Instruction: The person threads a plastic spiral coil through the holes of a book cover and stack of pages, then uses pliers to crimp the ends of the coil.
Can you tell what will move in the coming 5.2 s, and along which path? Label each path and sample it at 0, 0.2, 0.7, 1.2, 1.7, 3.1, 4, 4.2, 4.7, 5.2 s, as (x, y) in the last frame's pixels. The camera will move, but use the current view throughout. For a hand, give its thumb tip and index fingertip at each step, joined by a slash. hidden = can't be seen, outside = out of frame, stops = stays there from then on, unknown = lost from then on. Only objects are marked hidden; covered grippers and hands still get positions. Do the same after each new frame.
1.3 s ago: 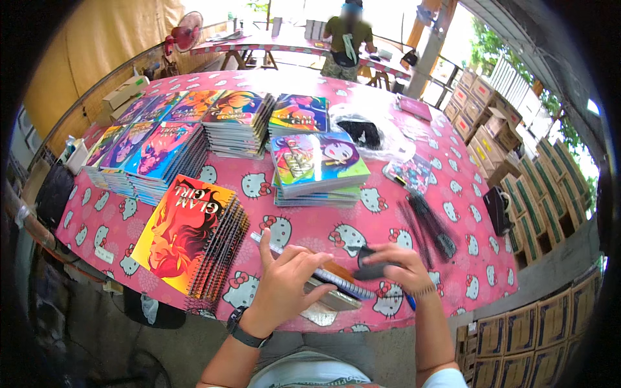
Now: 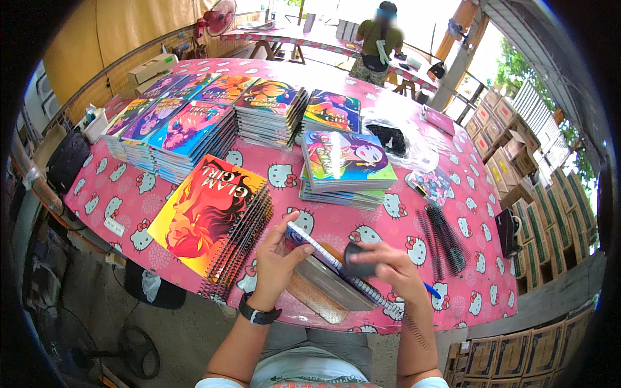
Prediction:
Glam Girl notebook with purple-haired girl cover: (340, 274) (344, 270) (339, 268) (342, 267) (345, 272) (356, 244) (203, 210) stops
black plastic spiral coil: (367, 288) (363, 279) (357, 274) (356, 270) (356, 273) hidden (233, 228) stops
black half-round rubber pad: (358, 260) (369, 261) (348, 242) (338, 232) (346, 236) hidden (395, 246) stops
unbound Glam Girl notebook with purple-haired girl cover: (347, 158) (347, 158) (347, 158) (347, 158) (347, 158) (347, 158) (347, 158) (355, 160) (380, 250) (367, 261)
left hand: (312, 249)/(295, 214) (312, 243)/(301, 213) (312, 243)/(302, 213) (311, 244)/(301, 214) (307, 242)/(305, 218) (271, 267)/(184, 178) (138, 227)/(123, 211) (164, 225)/(129, 199) (309, 232)/(307, 214) (320, 240)/(322, 219)
right hand: (373, 263)/(362, 253) (382, 262)/(361, 254) (359, 240)/(352, 238) (354, 234)/(344, 230) (346, 247)/(352, 233) (440, 209)/(428, 182) (331, 157)/(345, 141) (391, 172)/(394, 176) (400, 286)/(409, 276) (388, 283)/(409, 268)

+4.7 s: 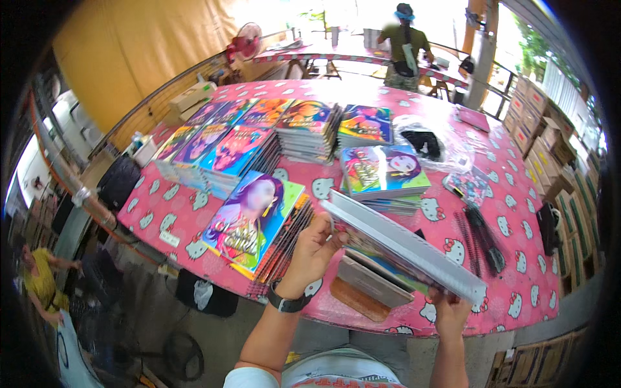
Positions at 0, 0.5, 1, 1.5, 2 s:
unbound Glam Girl notebook with purple-haired girl cover: (403, 247) (388, 265) (353, 271) (363, 278) (380, 259)
left hand: (345, 236)/(343, 220) (357, 244)/(358, 225) (352, 223)/(342, 213) (350, 221)/(353, 218) (343, 241)/(329, 218)
right hand: (432, 285)/(441, 275) (422, 284)/(444, 269) (389, 275)/(403, 246) (422, 261)/(433, 234) (467, 251)/(476, 245)

